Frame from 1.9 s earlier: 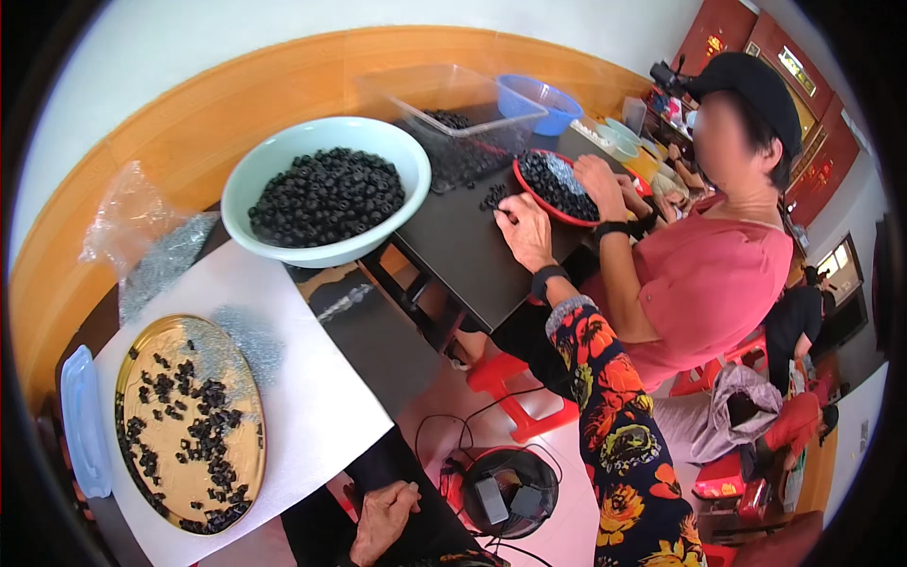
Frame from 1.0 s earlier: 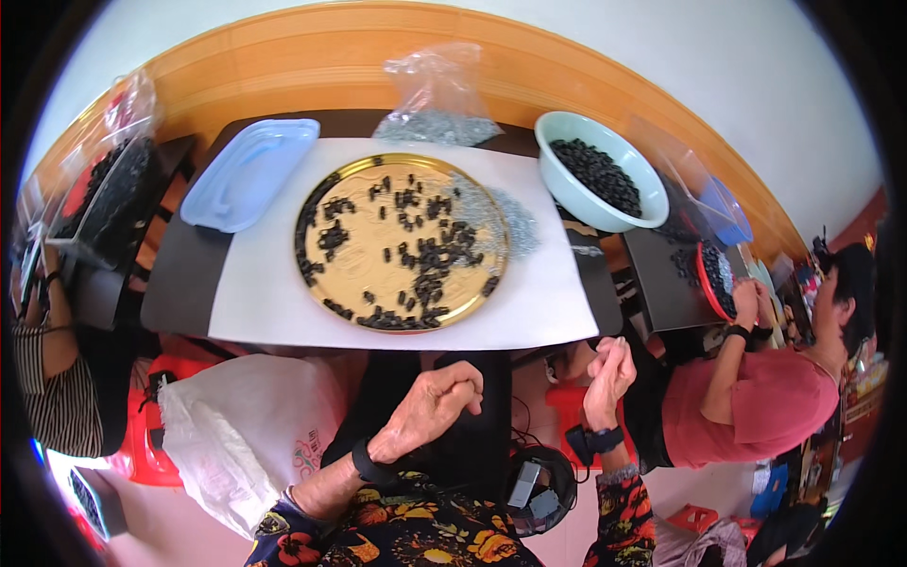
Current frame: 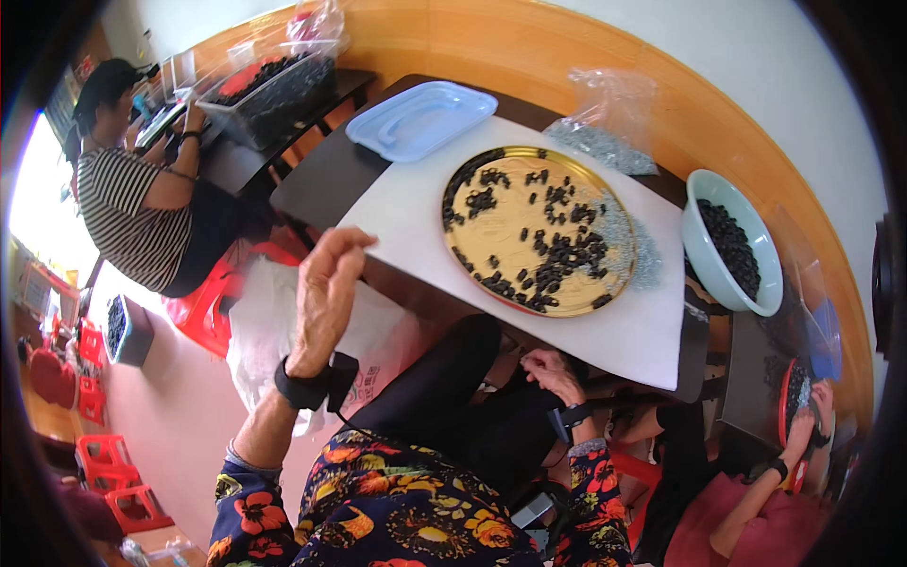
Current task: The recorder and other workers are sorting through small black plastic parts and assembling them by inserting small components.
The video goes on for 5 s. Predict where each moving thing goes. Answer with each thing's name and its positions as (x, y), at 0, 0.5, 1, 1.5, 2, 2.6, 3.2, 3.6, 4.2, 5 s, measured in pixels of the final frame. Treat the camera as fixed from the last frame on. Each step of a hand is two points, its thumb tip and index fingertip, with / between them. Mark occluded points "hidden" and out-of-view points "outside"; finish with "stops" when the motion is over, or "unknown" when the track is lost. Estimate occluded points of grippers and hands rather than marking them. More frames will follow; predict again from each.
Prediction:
white woven sack: (315, 337) (315, 337) (315, 337) (315, 337) (315, 337) (315, 337) (315, 337) (310, 350) (328, 346) (343, 352)
left hand: (357, 253)/(371, 244) (492, 189)/(494, 191) (431, 203)/(424, 203) (434, 184)/(421, 194) (436, 176)/(421, 187) (428, 209)/(422, 212) (291, 316)/(268, 299) (351, 346)/(359, 349) (328, 360)/(327, 369) (253, 368)/(241, 362)
right hand: (523, 361)/(523, 365) (516, 361)/(519, 366) (513, 374)/(519, 370) (516, 368)/(521, 368) (516, 370)/(522, 373) (518, 372)/(523, 370) (533, 374)/(537, 374) (440, 381)/(443, 360) (410, 337)/(413, 344) (411, 350)/(418, 361)

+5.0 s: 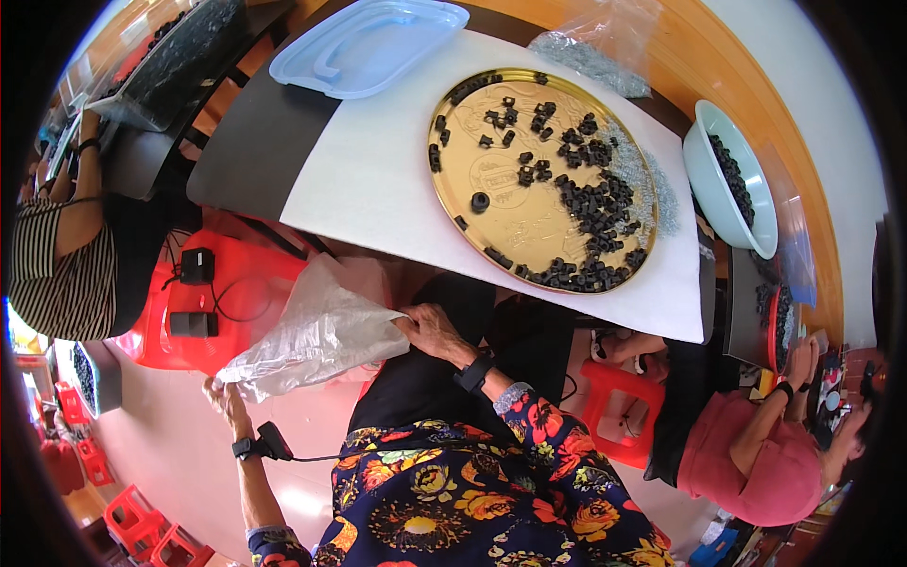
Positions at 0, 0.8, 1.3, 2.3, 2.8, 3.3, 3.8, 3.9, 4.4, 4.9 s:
white woven sack: (319, 333) (332, 321) (321, 315) (321, 315) (321, 315) (321, 315) (287, 316) (299, 296) (314, 305) (296, 322)
light blue plastic lid: (368, 45) (368, 45) (368, 45) (334, 37) (351, 321) (395, 349) (359, 298) (340, 309) (322, 282) hidden
left hand: (228, 377)/(213, 374) (258, 261)/(278, 254) (221, 209)/(221, 196) (223, 133)/(242, 113) (219, 355)/(230, 339) (259, 338)/(257, 304) (241, 311)/(258, 312) (234, 315)/(251, 311) (253, 350)/(277, 358) (254, 360)/(273, 372)
right hand: (397, 317)/(406, 326) (401, 299)/(401, 313) (436, 341)/(430, 339) (428, 338)/(419, 344) (464, 353)/(418, 349) (480, 391)/(465, 364) (421, 370)/(422, 344) (395, 346)/(393, 315) (348, 290)/(341, 276) unknown

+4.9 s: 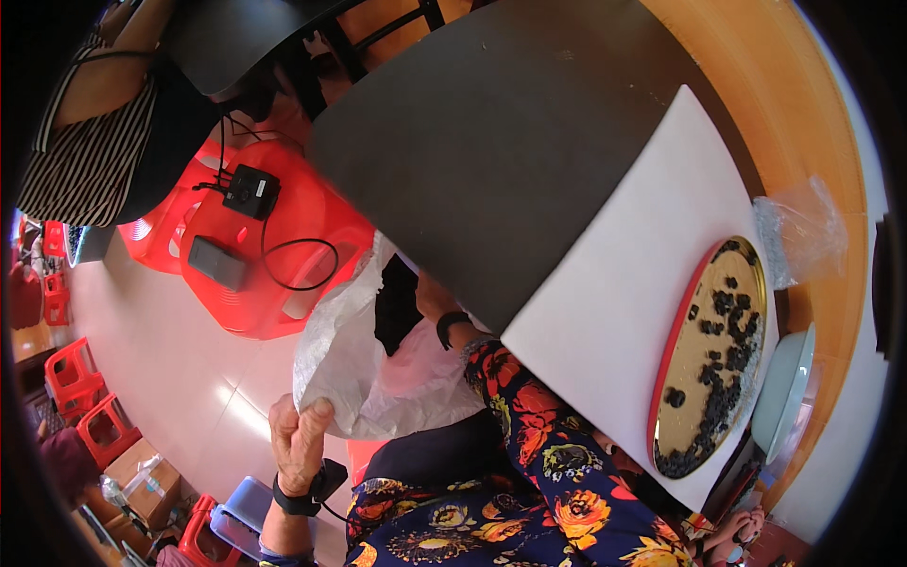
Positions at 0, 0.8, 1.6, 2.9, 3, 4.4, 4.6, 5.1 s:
white woven sack: (380, 354) (364, 379) (356, 407) (401, 371) (401, 373) (388, 381) (386, 391) (391, 421)
left hand: (321, 401)/(333, 406) (349, 410)/(349, 421) (316, 340)/(319, 334) (367, 402)/(373, 420) (364, 404)/(369, 423) (275, 411)/(246, 365) (260, 410)/(240, 362) (240, 422)/(224, 382)

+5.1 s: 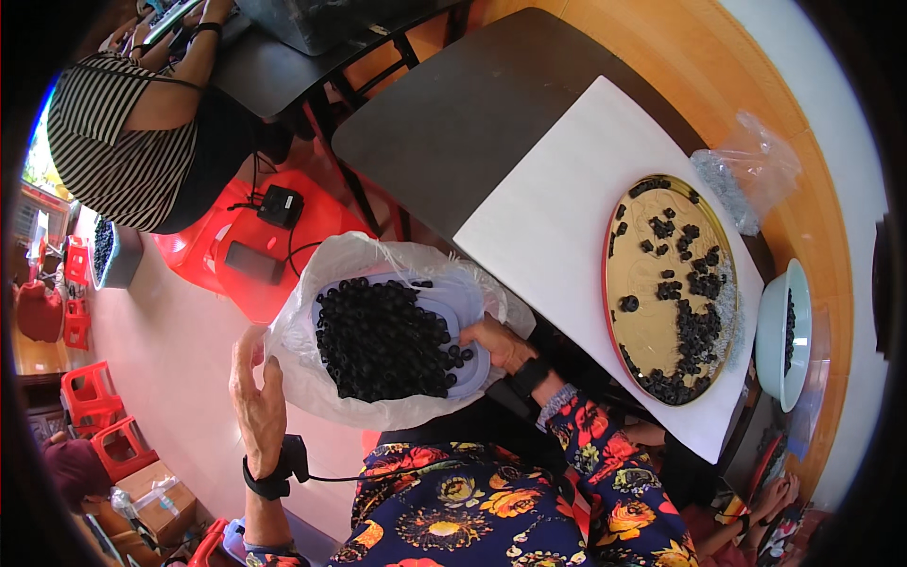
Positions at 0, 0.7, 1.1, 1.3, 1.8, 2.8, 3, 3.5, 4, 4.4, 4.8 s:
white woven sack: (390, 329) (460, 372) stops
light blue plastic lid: hidden (438, 345) (447, 356) (439, 371) (499, 378) (695, 189) (667, 164) (662, 155) (668, 156) (661, 150) (668, 141)
batch of black plastic rings: hidden (415, 344) (419, 354) (414, 369) (466, 372) (684, 185) (655, 165) (650, 162) (658, 185) (649, 198) (654, 208)
left hand: (268, 363)/(259, 329) (320, 347)/(326, 325) (346, 339)/(341, 324) (326, 352)/(329, 335) (339, 337)/(334, 274) (662, 111)/(666, 131) (620, 92)/(636, 113) (641, 117)/(631, 115) (641, 115)/(637, 115) (649, 127)/(638, 120) (666, 152)/(645, 145)

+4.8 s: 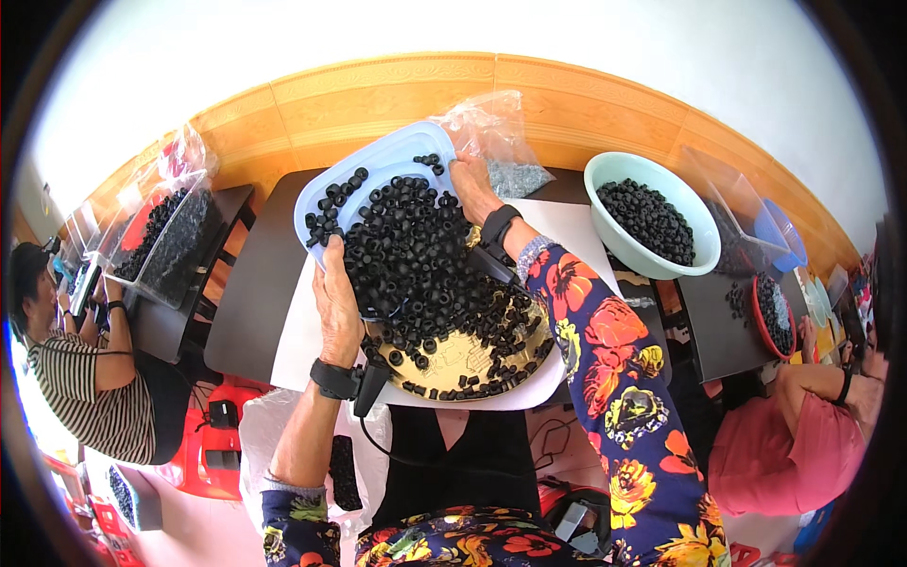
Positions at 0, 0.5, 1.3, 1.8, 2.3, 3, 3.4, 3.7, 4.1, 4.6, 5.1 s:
light blue plastic lid: (380, 207) (385, 197) (392, 192) (401, 196) (412, 195) (416, 196) (426, 194) (421, 195) (424, 194) (414, 194) (389, 186)
batch of black plastic rings: (411, 259) (424, 268) (435, 281) (436, 284) (443, 287) (435, 292) (444, 290) (444, 292) (439, 300) stops
left hand: (335, 239)/(349, 235) (363, 234)/(347, 224) (366, 240)/(355, 234) (357, 246)/(353, 248) (387, 254)/(368, 232) (369, 247)/(356, 232) (375, 245)/(353, 231) (369, 249)/(353, 232) (361, 251)/(351, 235) (357, 248)/(350, 239) (335, 248)/(330, 242)
right hand: (452, 166)/(439, 161) (451, 164)/(439, 159) (458, 169)/(445, 157) (471, 173)/(458, 165) (475, 179)/(460, 173) (475, 175)/(468, 164) (486, 173)/(477, 160) (485, 180)/(471, 167) (487, 187)/(473, 175) (486, 194)/(470, 181) (476, 194)/(454, 185)

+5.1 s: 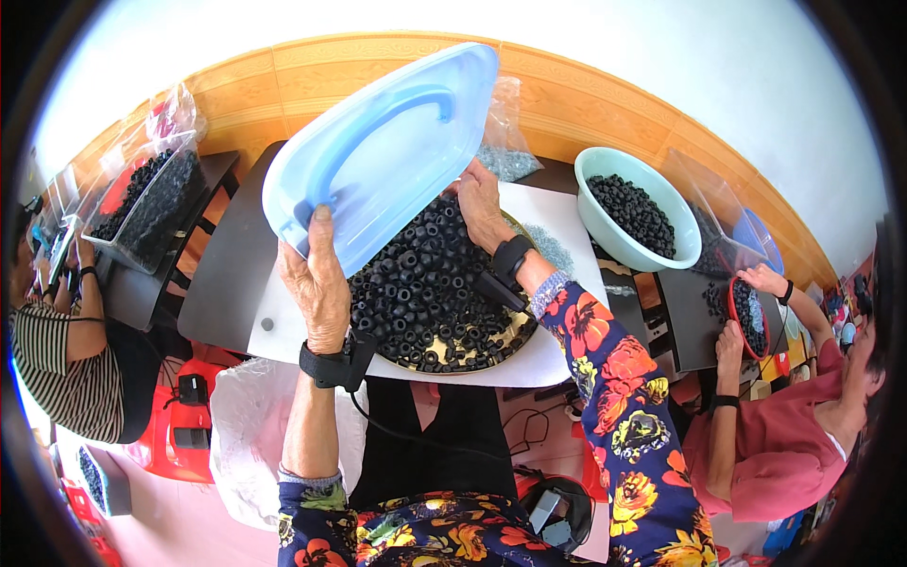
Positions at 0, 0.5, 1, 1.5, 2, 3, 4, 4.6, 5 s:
light blue plastic lid: (380, 156) (334, 150) (315, 157) (224, 205) (262, 224) (282, 219) stops
small black plastic insert: hidden hidden (315, 322) (315, 322) (315, 322) (315, 322) (315, 322) (310, 301) hidden
left hand: (323, 213)/(316, 208) (274, 221)/(280, 213) (252, 229)/(262, 215) (179, 251)/(186, 241) (210, 242)/(223, 241) (268, 307)/(266, 305) (307, 344)/(308, 310) (303, 307)/(304, 299) (381, 263)/(369, 231)
right hand: (462, 174)/(441, 164) (450, 163)/(435, 152) (464, 181)/(445, 165) (388, 454)/(354, 473) (427, 461)/(405, 467) (485, 404)/(473, 403) stops

